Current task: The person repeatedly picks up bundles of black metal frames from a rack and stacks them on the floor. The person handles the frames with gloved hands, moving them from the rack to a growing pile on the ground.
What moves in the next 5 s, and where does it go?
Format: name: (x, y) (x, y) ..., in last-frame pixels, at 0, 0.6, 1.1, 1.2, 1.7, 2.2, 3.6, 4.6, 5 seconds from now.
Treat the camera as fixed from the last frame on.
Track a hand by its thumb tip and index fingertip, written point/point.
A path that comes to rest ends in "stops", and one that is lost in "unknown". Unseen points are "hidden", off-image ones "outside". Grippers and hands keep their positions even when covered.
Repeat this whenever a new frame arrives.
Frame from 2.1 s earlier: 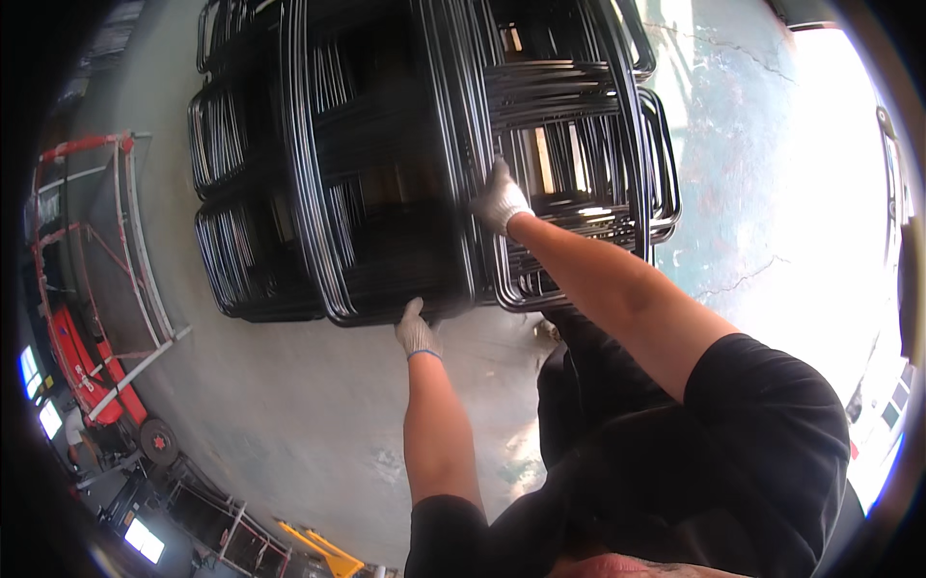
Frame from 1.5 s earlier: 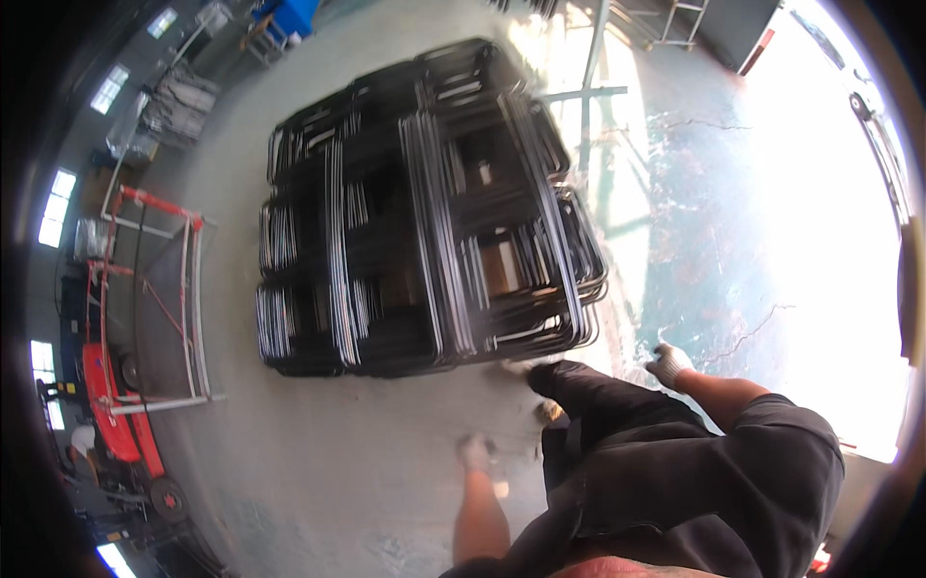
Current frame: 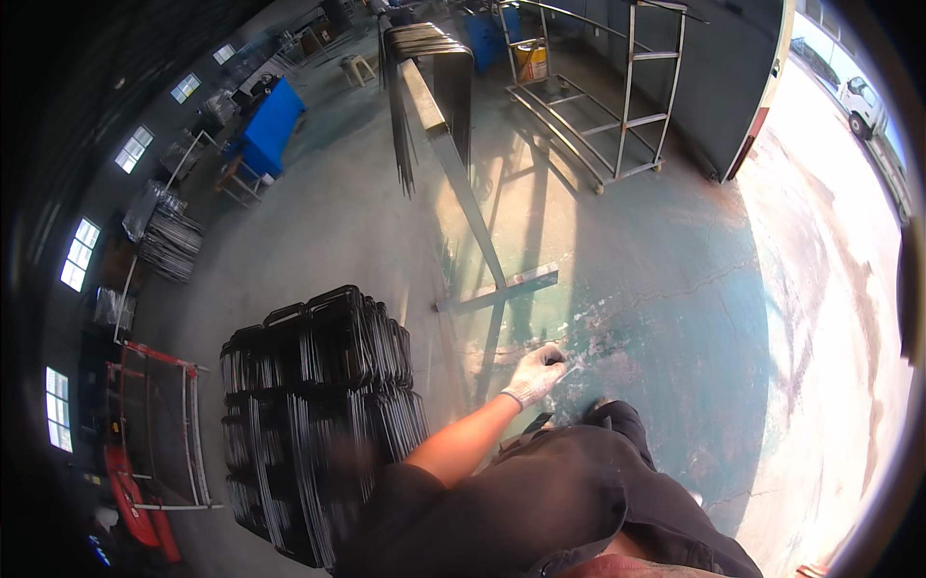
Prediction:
left hand: (562, 367)/(563, 360) (560, 168)/(556, 169) (460, 88)/(461, 90) (447, 81)/(450, 84) (413, 72)/(411, 80) (420, 73)/(418, 76) (426, 85)/(424, 88) (426, 79)/(428, 81) (414, 71)/(414, 71)
right hand: (670, 468)/(670, 469) (677, 228)/(679, 230) (603, 151)/(605, 154) (601, 147)/(602, 151) (538, 112)/(540, 116) (479, 64)/(475, 65) (436, 66)/(421, 55) (454, 85)/(439, 85) (450, 79)/(432, 73)

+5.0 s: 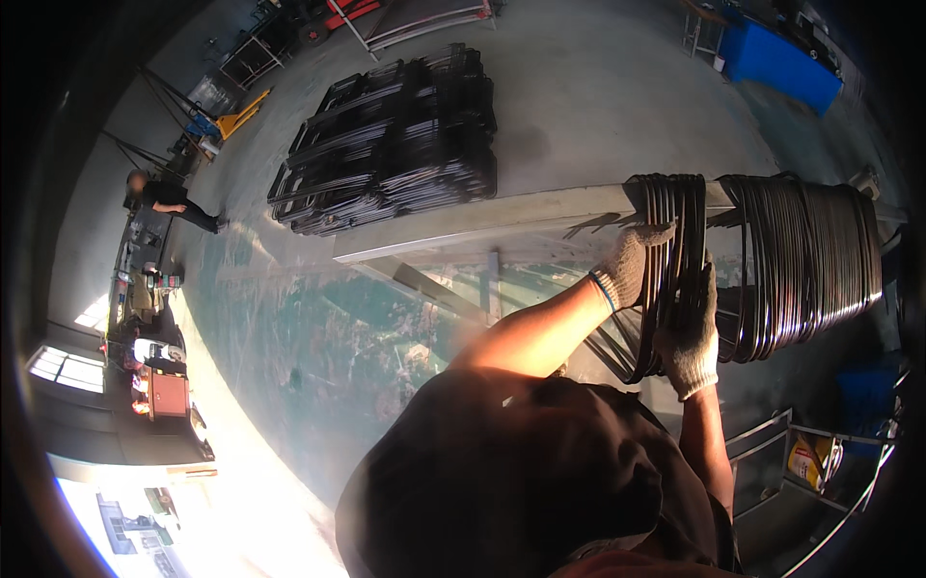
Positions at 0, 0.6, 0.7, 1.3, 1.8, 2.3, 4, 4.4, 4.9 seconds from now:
bundle of black U-shaped metal frames: (670, 267) (609, 271) (581, 272) (337, 301) (221, 336) (184, 313) (197, 204) (210, 193) (219, 165)
left hand: (674, 222)/(687, 226) (619, 228)/(637, 218) (580, 216)/(600, 209) (280, 265)/(309, 233) (208, 311)/(215, 281) (194, 315)/(196, 303) (169, 211)/(171, 200) (179, 192)/(182, 183) (178, 173)/(182, 164)
right hand: (657, 305)/(691, 269) (598, 392)/(596, 359) (582, 389)/(574, 353) (357, 426)/(336, 381) (253, 405)/(249, 378) (293, 334)/(309, 345) (219, 217)/(216, 221) (230, 192)/(228, 195) (253, 142)/(250, 147)

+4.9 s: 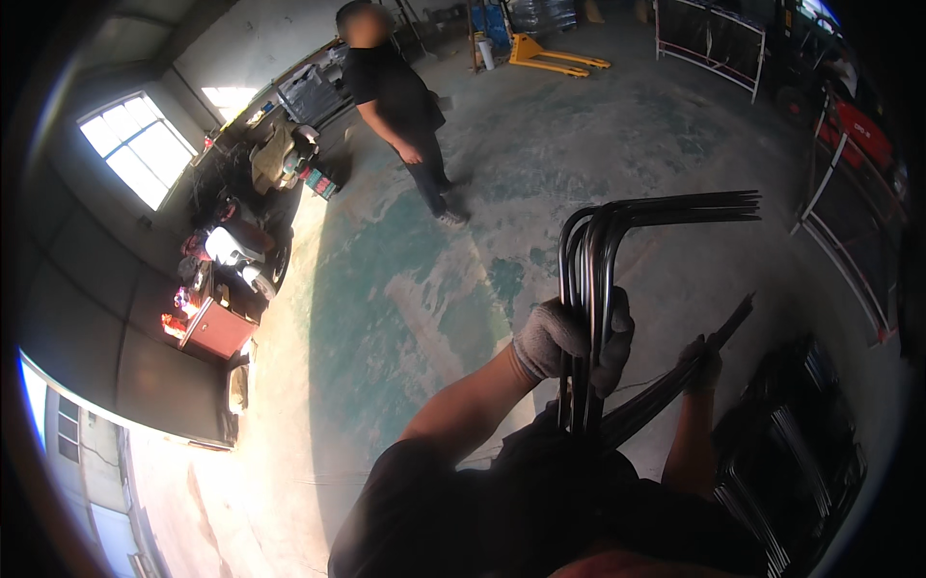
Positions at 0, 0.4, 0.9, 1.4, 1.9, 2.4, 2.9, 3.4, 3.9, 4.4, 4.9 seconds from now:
bundle of black U-shaped metal frames: (637, 311) (721, 282) (771, 308) (779, 370) (810, 382) (797, 410) (803, 424) (811, 418) (816, 423) stops
left hand: (585, 345)/(626, 314) (642, 249)/(651, 236) (690, 263)/(687, 256) (741, 302)/(741, 304) (763, 312)/(765, 305) (767, 351)/(769, 348) (767, 368)/(770, 361) (769, 369)/(768, 367) (724, 368)/(723, 359) (657, 350)/(655, 340) (600, 388)/(592, 386)
right hand: (716, 333)/(709, 344) (791, 329)/(788, 327) (796, 361)/(793, 360) (783, 424)/(777, 425) (812, 414)/(808, 417) (800, 445)/(790, 457) (777, 432)/(771, 451) (777, 423)/(771, 444) (714, 464)/(716, 474) (781, 437)/(770, 446) (751, 409)/(751, 412)

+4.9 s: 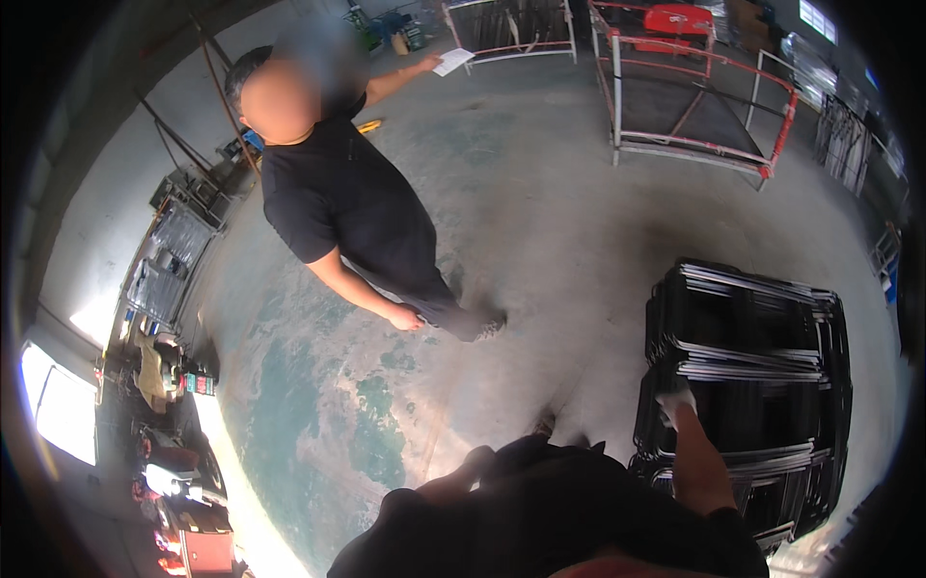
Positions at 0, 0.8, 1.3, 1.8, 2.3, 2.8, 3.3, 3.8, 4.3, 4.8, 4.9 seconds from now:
left hand: (499, 457)/(493, 457) (496, 448)/(491, 448) (531, 424)/(527, 419) (545, 447)/(547, 442) (489, 476)/(490, 473) (514, 532)/(513, 527) (542, 520)/(543, 517) (545, 525)/(546, 522) (584, 574)/(584, 574) (644, 564)/(641, 561) (650, 563)/(647, 560)
right hand: (663, 388)/(667, 385) (627, 435)/(642, 418) (642, 494)/(645, 492) (634, 521)/(643, 520) (682, 535)/(703, 531) outside unknown

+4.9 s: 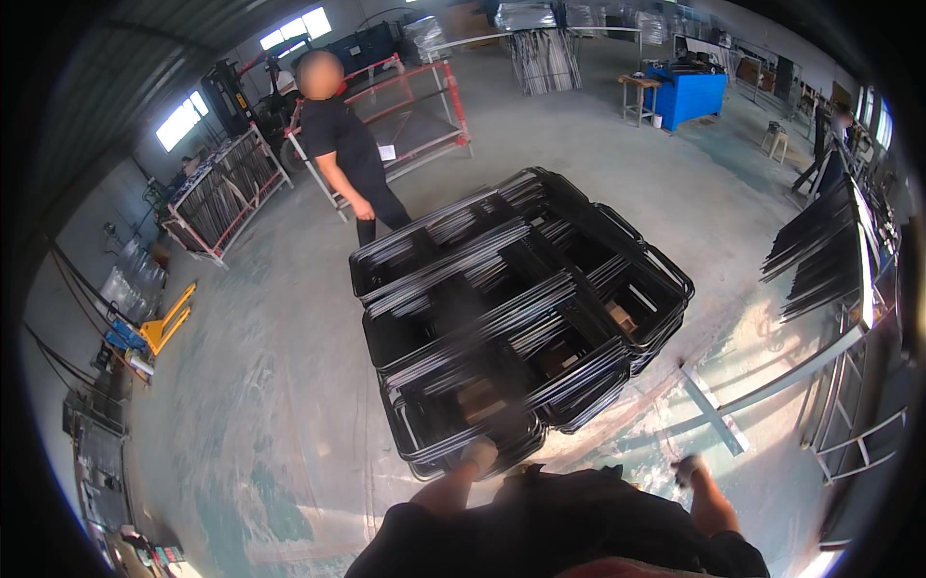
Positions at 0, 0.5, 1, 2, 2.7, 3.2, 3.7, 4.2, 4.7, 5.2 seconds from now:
left hand: (486, 458)/(484, 458) (624, 448)/(622, 445) (749, 434)/(748, 431) (855, 325)/(851, 322) (851, 241)/(848, 243) (853, 250)/(851, 249) (857, 250)/(854, 253) (854, 254)/(850, 253) (853, 255)/(849, 253) (857, 258)/(855, 259)
right hand: (671, 476)/(669, 471) (735, 492)/(735, 496) (794, 467)/(793, 470) (871, 314)/(873, 302) (866, 265)/(866, 248) (867, 275)/(868, 254) (866, 278)/(867, 255) (860, 276)/(855, 275) stops

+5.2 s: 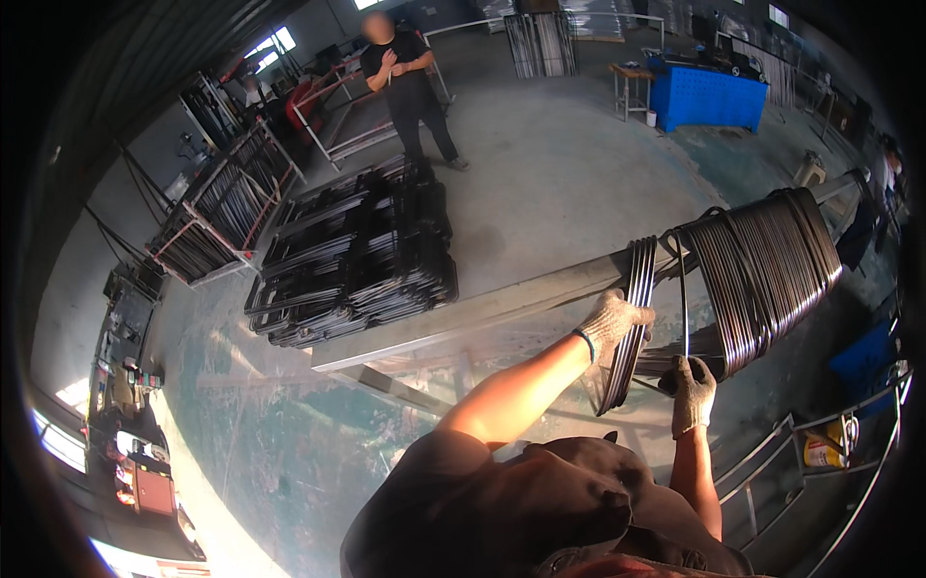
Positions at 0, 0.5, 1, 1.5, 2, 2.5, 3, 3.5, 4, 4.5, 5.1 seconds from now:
bundle of black U-shaped metal frames: (631, 321) (604, 330) (573, 340) (595, 323) (608, 297) (632, 278) (642, 260) (629, 247) (563, 214) (464, 159) (326, 200)
left hand: (653, 313)/(647, 312) (626, 326)/(622, 324) (595, 329)/(591, 332) (613, 307)/(612, 309) (627, 285)/(626, 285) (647, 263)/(643, 264) (645, 251)/(644, 247) (627, 237)/(635, 232) (555, 192)/(575, 184) (447, 140)/(461, 131) (313, 190)/(325, 171)
right hand: (679, 357)/(673, 363) (681, 361)/(679, 362) (691, 357)/(692, 356) (723, 302)/(747, 272) (714, 239)/(733, 217) (716, 222)/(732, 210) (656, 237)/(669, 205) (637, 231)/(644, 211) (570, 160)/(573, 149) (513, 167)/(521, 163) (418, 188)/(418, 179)

